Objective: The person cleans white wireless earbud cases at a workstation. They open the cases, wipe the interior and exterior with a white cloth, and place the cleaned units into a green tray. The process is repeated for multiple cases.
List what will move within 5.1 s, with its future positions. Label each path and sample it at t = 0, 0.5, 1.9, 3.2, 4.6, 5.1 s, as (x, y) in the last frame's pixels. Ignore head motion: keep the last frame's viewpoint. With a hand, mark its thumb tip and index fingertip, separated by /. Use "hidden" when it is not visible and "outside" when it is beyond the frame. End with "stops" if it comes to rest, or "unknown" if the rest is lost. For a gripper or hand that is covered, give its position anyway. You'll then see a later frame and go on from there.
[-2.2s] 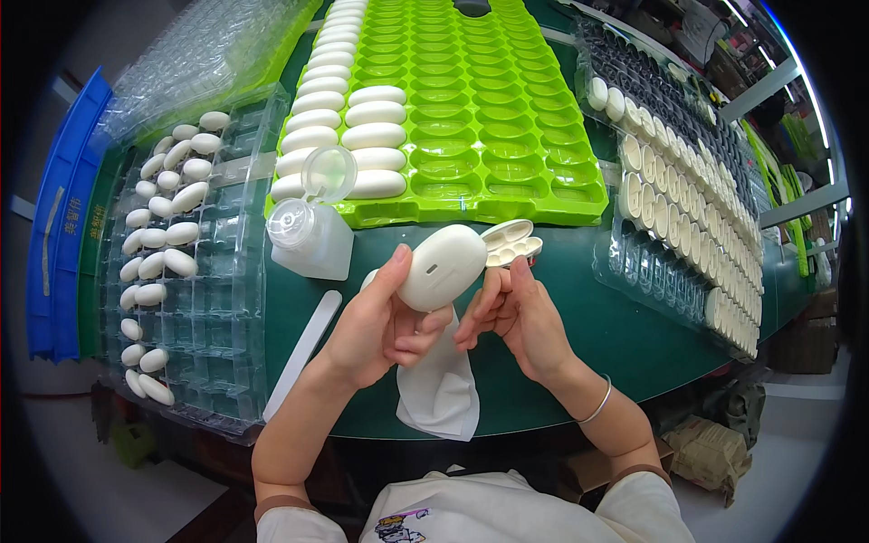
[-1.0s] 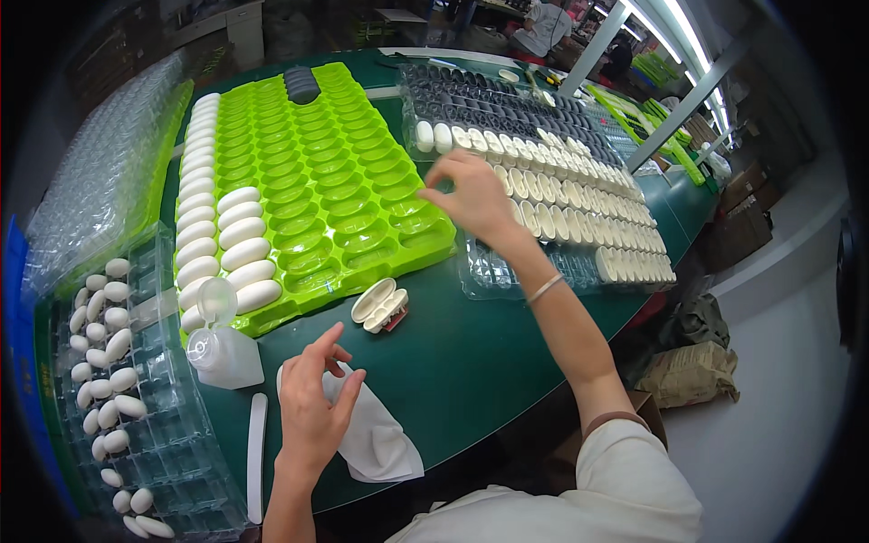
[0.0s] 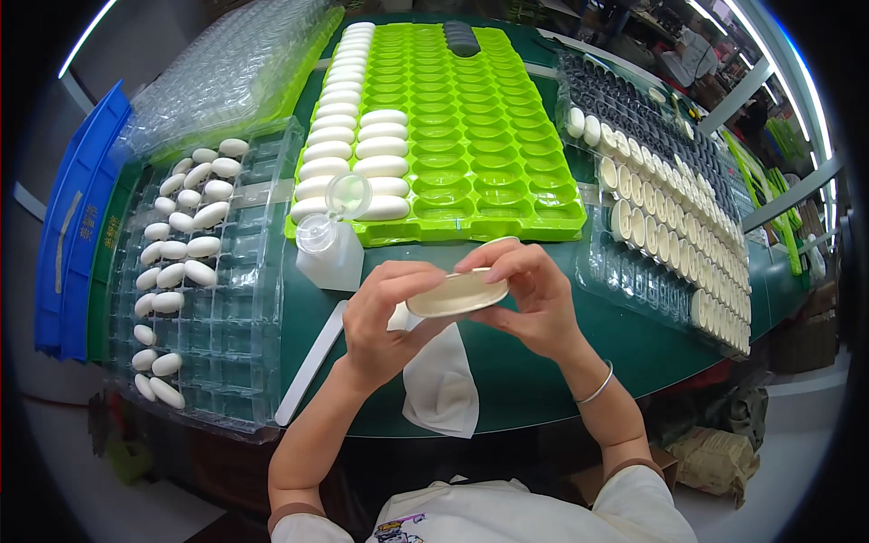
hollow white case shell: (458, 295) (475, 311) (462, 287) (494, 281) (490, 294) (472, 283)
white earbud case insert with hinged lid: (168, 301) (168, 301) (168, 301) (135, 281) (421, 325) (427, 328)
left hand: (459, 317)/(440, 277) (468, 331)/(452, 299) (412, 301)/(391, 254) (134, 292)/(118, 263) (444, 317)/(449, 320) (437, 280)/(450, 308)
right hand: (475, 324)/(490, 280) (492, 338)/(519, 298) (479, 298)/(480, 264) (512, 290)/(478, 252) (486, 339)/(499, 272) (470, 306)/(482, 273)

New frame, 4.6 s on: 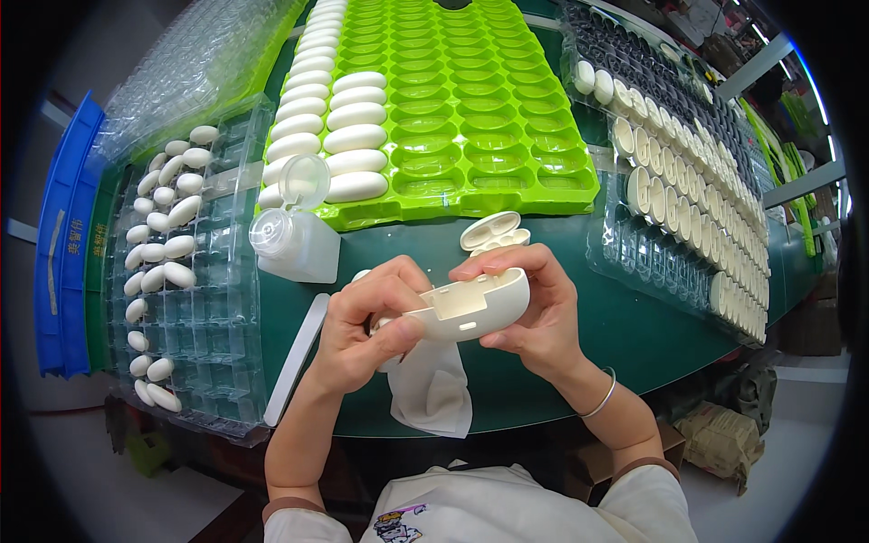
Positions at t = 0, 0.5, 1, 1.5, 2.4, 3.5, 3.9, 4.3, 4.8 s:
hollow white case shell: (468, 307) (451, 289) (469, 262) (477, 275) (485, 262) (513, 300) (518, 293) (521, 290) (514, 297)
white earbud case insert with hinged lid: (386, 342) (398, 335) (409, 283) (427, 304) (431, 264) (443, 294) (450, 282) (456, 275) (446, 287)
white cleaning cloth: (430, 384) (430, 384) (430, 384) (430, 384) (430, 384) (430, 384) (428, 359) (339, 380) (266, 254)
left hand: (418, 326)/(426, 327) (413, 275)/(431, 305) (422, 284)/(413, 214) (455, 341)/(452, 277) (422, 277)/(433, 236) (397, 282)/(414, 251) (447, 410)/(445, 390) (260, 352)/(249, 338) (263, 258)/(271, 223)
right hand: (471, 349)/(486, 267) (457, 301)/(466, 268) (490, 251)/(459, 234) (493, 265)/(464, 239) (496, 261)/(484, 227) (488, 295)/(468, 278) (495, 294)/(481, 271) (495, 287)/(495, 268) (487, 298)/(490, 279)

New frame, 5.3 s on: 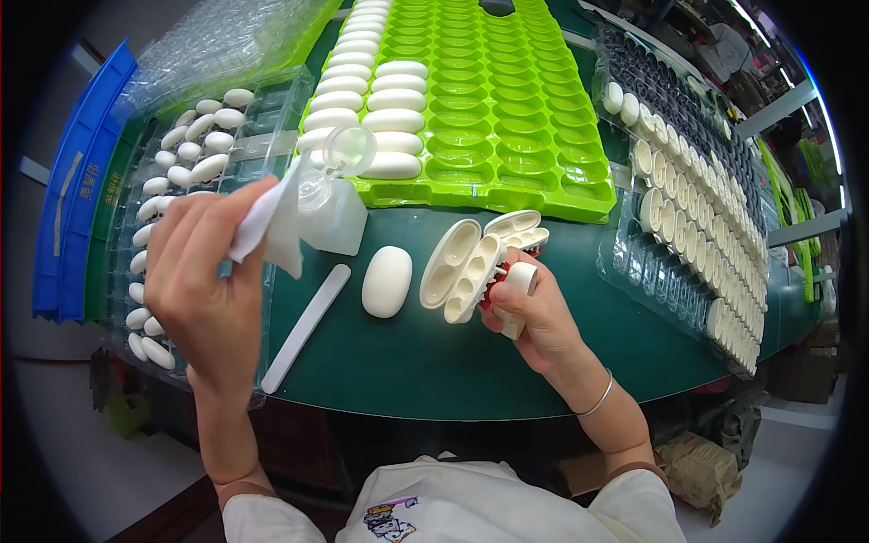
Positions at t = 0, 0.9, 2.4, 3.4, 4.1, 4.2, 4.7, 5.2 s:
white earbud case insert with hinged lid: (463, 271) (443, 296) (456, 286) (466, 276) (472, 288) (459, 292) (449, 304) (450, 311)
white cleaning cloth: (276, 224) (361, 292) (394, 330) (363, 295) (436, 271) (414, 262) (433, 243) (450, 265)
left hand: (277, 224)/(273, 199) (350, 236)/(368, 243) (341, 343)/(341, 292) (350, 298)/(326, 259) (439, 294)/(445, 252) (416, 278)/(418, 236) (440, 266)/(439, 202) (456, 276)/(463, 254)
right hand: (489, 286)/(493, 272) (472, 305)/(474, 294) (483, 293)/(482, 283) (497, 284)/(478, 267) (497, 286)/(476, 271) (491, 287)/(471, 276) (484, 290)/(467, 286) (478, 297)/(470, 291)

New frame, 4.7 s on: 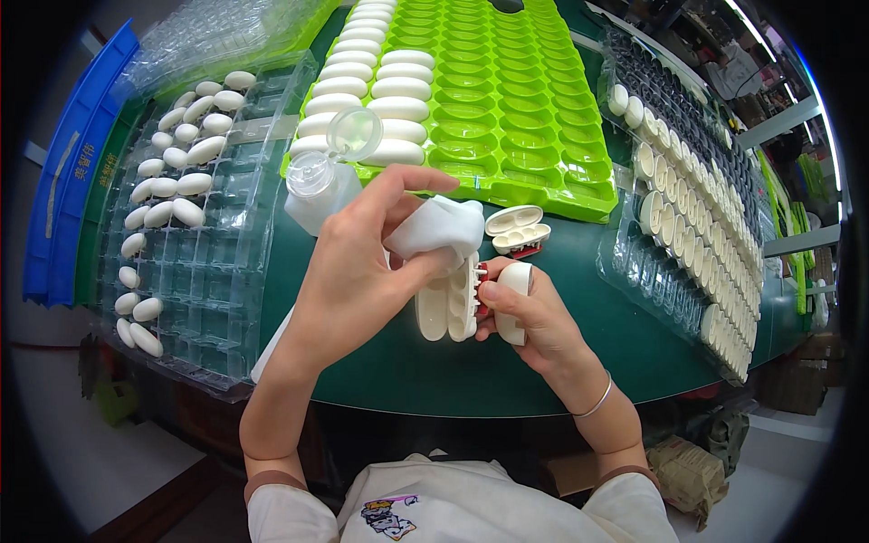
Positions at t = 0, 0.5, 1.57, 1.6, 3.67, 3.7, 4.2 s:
hollow white case shell: (512, 300) (517, 297) (543, 279) (546, 278) (557, 274) (561, 273) (578, 271)
white earbud case insert with hinged lid: (449, 296) (450, 303) (491, 284) (494, 283) (501, 261) (505, 252) (521, 253)
white cleaning cloth: (439, 231) (453, 256) (484, 231) (487, 236) (465, 249) (448, 243) (429, 248)
left hand: (443, 256)/(445, 190) (458, 268)/(466, 245) (458, 265)/(503, 219) (458, 265)/(504, 223) (438, 245)/(454, 221) (413, 226)/(436, 206) (436, 277)/(420, 251)
right hand: (486, 282)/(468, 279) (479, 290)/(471, 284) (525, 251)/(505, 249) (528, 250)/(506, 249) (530, 265)/(516, 242) (535, 267)/(521, 240) (547, 273)/(537, 243)

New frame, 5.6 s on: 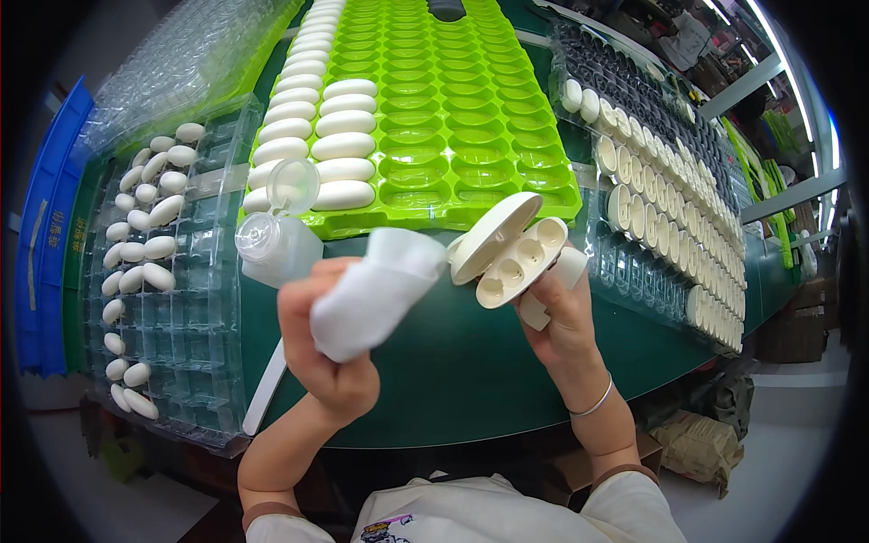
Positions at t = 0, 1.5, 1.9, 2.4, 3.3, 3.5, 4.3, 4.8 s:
hollow white case shell: (557, 284) (556, 295) (546, 294) (566, 289) (570, 286) (550, 287) (519, 291) (494, 285)
white earbud case insert with hinged lid: (509, 251) (504, 270) (481, 264) (515, 253) (526, 237) (502, 245) (462, 270) (436, 272)
white cleaning cloth: (376, 292) (396, 303) (435, 304) (444, 317) (502, 347) (501, 370) stops
left hand: (379, 308)/(356, 274) (389, 319)/(373, 281) (438, 325)/(446, 302) (469, 348)/(442, 332) (472, 393)/(500, 359) (453, 347)/(453, 316) (448, 296)/(435, 241) (421, 262)/(440, 239)
right hand: (527, 282)/(522, 239) (518, 296)/(527, 257) (490, 308)/(508, 269) (528, 290)/(533, 251) (543, 262)/(545, 245) (524, 267)/(518, 250) (472, 287)/(476, 261) (525, 249)/(476, 225)

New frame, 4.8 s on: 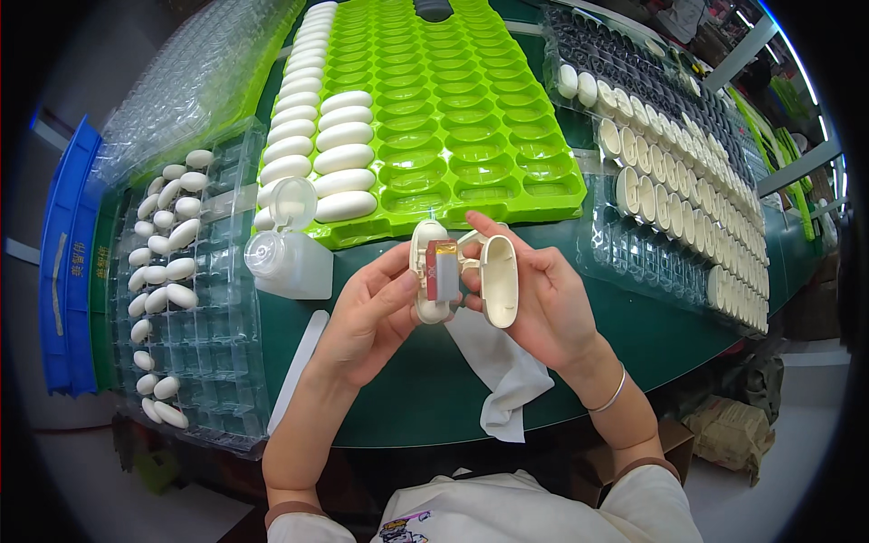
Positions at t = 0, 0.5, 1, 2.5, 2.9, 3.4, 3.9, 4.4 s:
hollow white case shell: (498, 281) (481, 275) (489, 330) (459, 287) (458, 294) (486, 294) (480, 291) (480, 314)
white earbud case insert with hinged lid: (436, 273) (440, 274) (450, 331) (439, 301) (447, 300) (452, 296) (458, 268) (464, 276)
left hand: (415, 265)/(440, 240) (440, 294)/(434, 247) (449, 342)/(447, 326) (448, 323)/(428, 271) (443, 310)/(446, 246) (450, 322)/(447, 268) (472, 331)/(441, 280) (476, 341)/(457, 304)
right hand: (525, 242)/(475, 222) (489, 282)/(478, 217) (482, 331)/(486, 329) (471, 363)/(476, 257) (468, 363)/(478, 286) (485, 304)/(478, 262) (462, 315)/(494, 280) (454, 334)/(496, 299)

